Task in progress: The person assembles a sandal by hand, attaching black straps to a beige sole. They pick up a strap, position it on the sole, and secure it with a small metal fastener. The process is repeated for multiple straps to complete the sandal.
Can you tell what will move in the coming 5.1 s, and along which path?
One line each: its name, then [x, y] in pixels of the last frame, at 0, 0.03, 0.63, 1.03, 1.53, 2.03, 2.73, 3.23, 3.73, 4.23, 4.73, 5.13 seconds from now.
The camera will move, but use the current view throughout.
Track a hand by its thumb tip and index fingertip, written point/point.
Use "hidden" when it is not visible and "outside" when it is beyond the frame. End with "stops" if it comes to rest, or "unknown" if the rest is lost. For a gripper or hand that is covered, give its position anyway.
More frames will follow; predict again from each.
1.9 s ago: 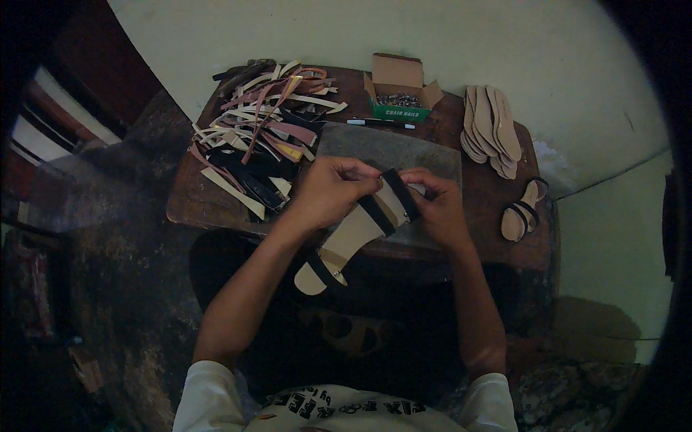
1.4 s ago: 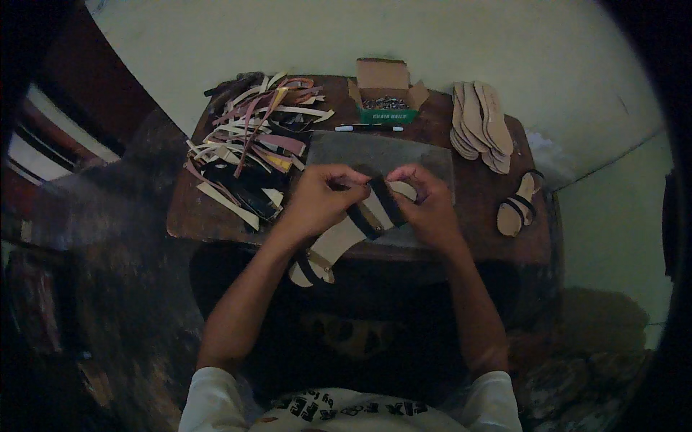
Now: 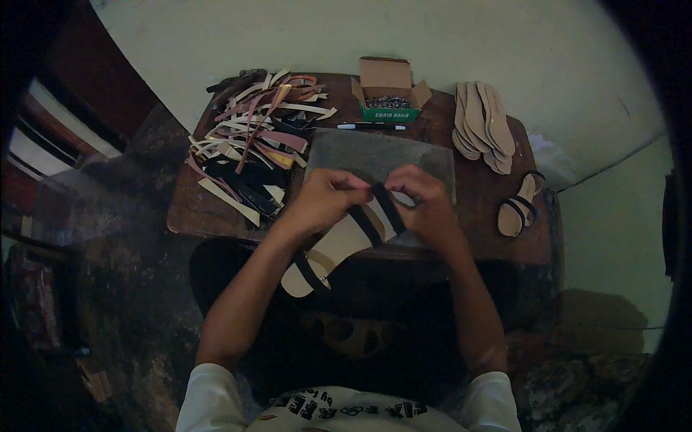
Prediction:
beige sandal with three black straps: [343, 240] [343, 240] [343, 238] [349, 233] [377, 215] [383, 211] [383, 211] [380, 212] [380, 216] stops
left hand: [365, 197]/[366, 194] [366, 197]/[366, 195] [367, 196]/[368, 193] [372, 195]/[374, 190] [376, 182]/[379, 170] [371, 186]/[385, 169] [373, 189]/[382, 172] [376, 193]/[383, 177] [377, 194]/[383, 180] [377, 193]/[381, 179] [376, 197]/[386, 179] [374, 191]/[381, 177]
right hand: [388, 198]/[389, 185] [389, 198]/[390, 186] [393, 194]/[390, 181] [409, 192]/[405, 183] [411, 196]/[407, 187] [407, 200]/[406, 192] [404, 202]/[404, 190] [400, 201]/[403, 186] [399, 199]/[403, 176] stops

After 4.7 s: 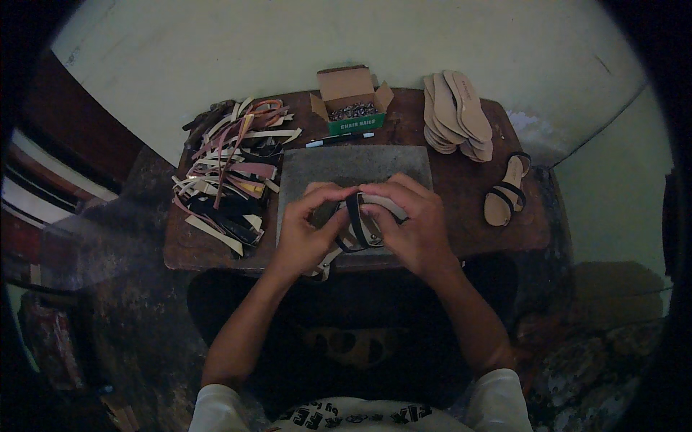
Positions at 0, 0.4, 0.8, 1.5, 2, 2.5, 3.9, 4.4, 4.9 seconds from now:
right hand: [367, 210]/[366, 190] [365, 209]/[363, 194] [366, 211]/[367, 200] [368, 216]/[363, 209] [365, 216]/[364, 205] [365, 220]/[364, 212] [362, 216]/[366, 199] stops

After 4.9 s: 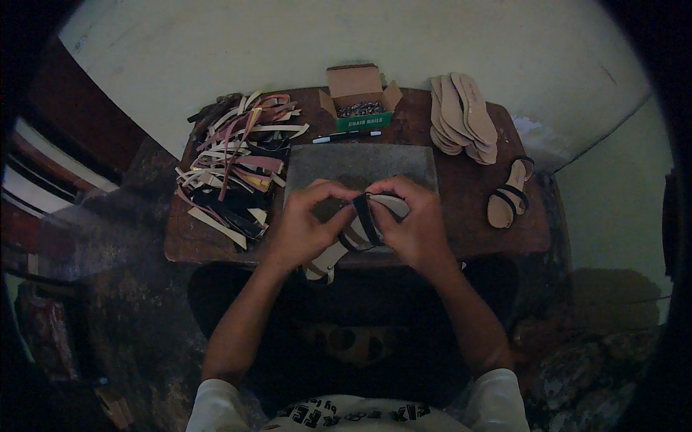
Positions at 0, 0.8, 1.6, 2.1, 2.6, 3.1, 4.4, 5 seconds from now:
beige sandal with three black straps: [347, 238] [346, 240] [356, 239] [354, 237] [350, 227] [356, 231] [373, 215] [385, 203]
left hand: [347, 210]/[354, 197] [347, 210]/[352, 197] [355, 219]/[365, 198] [354, 209]/[353, 195] [333, 188]/[329, 184] [338, 191]/[334, 192] [342, 194]/[335, 174] [344, 186]/[340, 165]
right hand: [372, 205]/[375, 194] [370, 212]/[375, 198] [379, 196]/[382, 184] [387, 186]/[385, 179] [376, 190]/[376, 172] [387, 176]/[387, 170] [388, 186]/[399, 167] [412, 217]/[410, 190]

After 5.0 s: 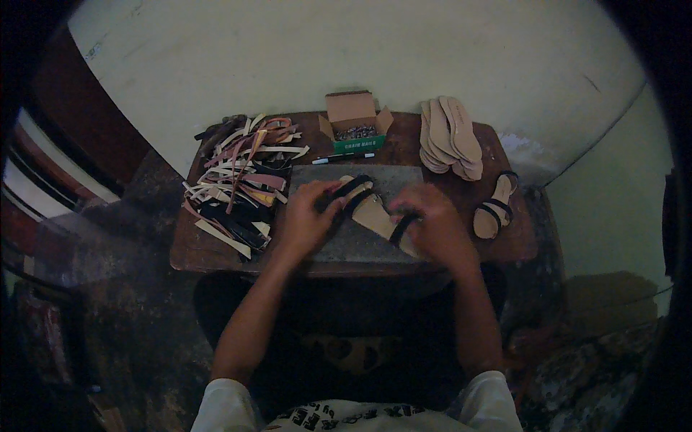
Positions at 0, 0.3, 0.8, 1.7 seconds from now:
beige sandal with three black straps: [377, 217] [375, 207] [378, 200] [438, 169]
left hand: [341, 202]/[337, 184] [339, 209]/[330, 192] [330, 200]/[317, 184] [403, 210]/[392, 208]
right hand: [402, 229]/[400, 204] [421, 202]/[427, 181] [425, 194]/[430, 187] [450, 193]/[449, 184]

